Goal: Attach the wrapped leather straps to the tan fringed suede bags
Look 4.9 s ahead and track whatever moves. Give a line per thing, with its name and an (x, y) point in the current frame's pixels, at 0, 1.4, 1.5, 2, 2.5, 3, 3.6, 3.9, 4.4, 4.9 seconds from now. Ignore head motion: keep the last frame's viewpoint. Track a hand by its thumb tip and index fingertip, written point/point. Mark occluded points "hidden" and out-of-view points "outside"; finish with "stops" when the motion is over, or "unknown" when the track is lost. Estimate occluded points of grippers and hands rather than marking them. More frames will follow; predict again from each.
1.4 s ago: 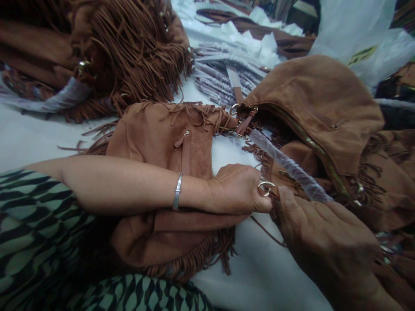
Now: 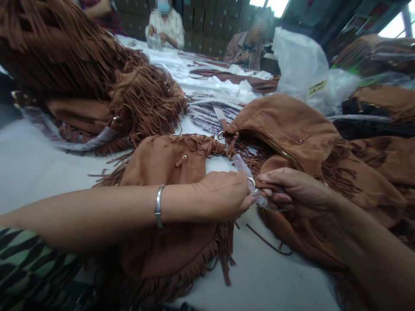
tan fringed suede bag: (172, 216) (170, 202) (170, 203) (177, 203) (188, 223) (190, 223) (189, 207) (194, 210) (200, 198) (190, 191)
plastic-wrapped leather strap: (254, 188) (237, 162) (236, 163) (247, 167) (268, 177) (274, 180) (271, 176) (268, 174) (259, 173) (256, 177)
left hand: (254, 196)/(240, 187) (236, 180)/(236, 168) (235, 180)/(237, 164) (242, 191)/(239, 180) (259, 198)/(248, 189) (249, 192)/(257, 170) (255, 199)/(258, 182) (255, 206)/(256, 192) (247, 206)/(256, 196) (255, 217)/(247, 206)
right hand: (256, 176)/(274, 193) (247, 172)/(245, 189) (245, 173)/(243, 191) (257, 174)/(263, 193) (268, 183)/(272, 198) (267, 190)/(270, 206) (268, 188)/(271, 200) (268, 190)/(270, 200) (264, 190)/(266, 202) (262, 197)/(267, 206)

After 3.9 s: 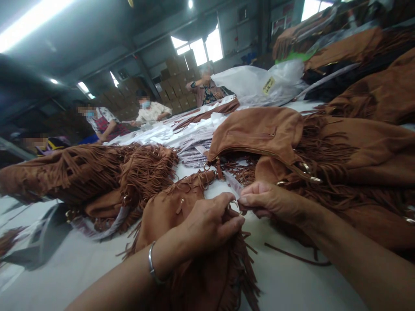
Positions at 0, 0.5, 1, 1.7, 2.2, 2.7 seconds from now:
tan fringed suede bag: (185, 251) (190, 237) (183, 233) (187, 241) (188, 237) (180, 243)
left hand: (242, 221)/(239, 206) (235, 224)/(243, 210) (250, 232)/(243, 224) (239, 227)/(235, 217) (236, 211)/(247, 222) (225, 209)/(230, 222)
right hand: (240, 201)/(253, 208) (241, 202)/(254, 212) (243, 209)/(258, 215) (234, 206)/(251, 224) unknown

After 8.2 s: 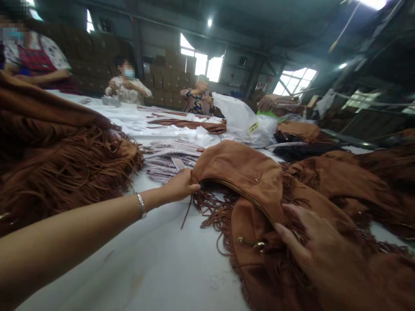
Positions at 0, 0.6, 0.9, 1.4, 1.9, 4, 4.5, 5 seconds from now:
tan fringed suede bag: (246, 177) (264, 174) hidden outside (122, 272) hidden hidden hidden
left hand: (200, 188)/(197, 183) (181, 83)/(173, 90) unknown
right hand: (277, 224)/(279, 207) (321, 194)/(311, 164) unknown

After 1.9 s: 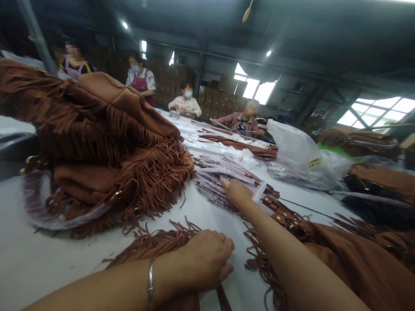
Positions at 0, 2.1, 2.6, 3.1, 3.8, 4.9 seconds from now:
tan fringed suede bag: (169, 281) outside outside outside outside hidden
left hand: (230, 270)/(228, 254) outside outside (264, 290)/outside (238, 239)/(225, 245) (253, 303)/(240, 272)
right hand: (223, 187)/(229, 187) outside/(301, 301) (264, 267)/(246, 248) (255, 301)/(248, 302) (259, 274)/(257, 288) (269, 266)/(266, 277)

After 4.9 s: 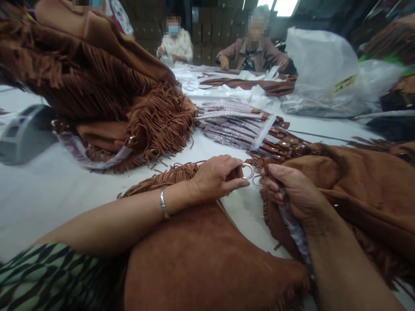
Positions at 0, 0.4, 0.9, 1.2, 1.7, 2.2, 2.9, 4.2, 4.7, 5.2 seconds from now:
tan fringed suede bag: (198, 259) (193, 235) (187, 239) (190, 238) (190, 239) (192, 241) (194, 246) (192, 247) (193, 245) (196, 241)
plastic-wrapped leather strap: (298, 238) (293, 232) (287, 233) (287, 231) (277, 226) (276, 230) (284, 234) (271, 231) (273, 231) (282, 229)
left hand: (251, 185)/(242, 174) (248, 182)/(238, 173) (249, 181)/(238, 170) (249, 185)/(236, 176) (244, 184)/(248, 168) (246, 191)/(248, 176) (241, 192)/(240, 181) (241, 192)/(232, 185) (241, 198)/(239, 189) (244, 196)/(239, 186)
right hand: (266, 165)/(265, 175) (264, 171)/(265, 182) (260, 169)/(260, 182) (260, 166)/(258, 178) (247, 177)/(253, 182) (245, 175)/(253, 182) (243, 180)/(247, 188) (242, 177)/(245, 184) (241, 186)/(248, 193) (244, 189)/(248, 193)

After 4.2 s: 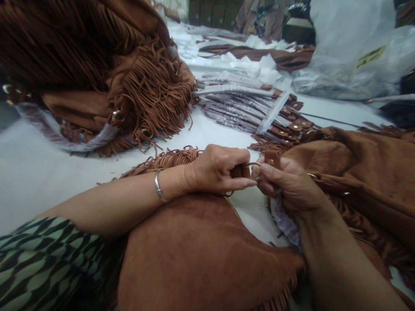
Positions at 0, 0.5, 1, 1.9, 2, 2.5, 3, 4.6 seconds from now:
tan fringed suede bag: (198, 252) (198, 250) (200, 245) (201, 239) (201, 239) (197, 236) (200, 240) (192, 241)
plastic-wrapped leather strap: (289, 229) (291, 229) (304, 229) (310, 233) (306, 232) (308, 224) (300, 227) (308, 234)
left hand: (253, 183)/(242, 175) (251, 189)/(249, 178) (254, 187)/(249, 174) (256, 181)/(254, 165) (252, 178)/(254, 162) (252, 176)/(243, 162) (254, 184)/(246, 172) (254, 185)/(254, 163)
right hand: (255, 166)/(256, 174) (254, 176)/(259, 183) (258, 180)/(260, 184) (259, 170)/(266, 174) (260, 172)/(264, 174) (277, 148)/(265, 159) (264, 155)/(261, 172) (258, 175)/(260, 193)

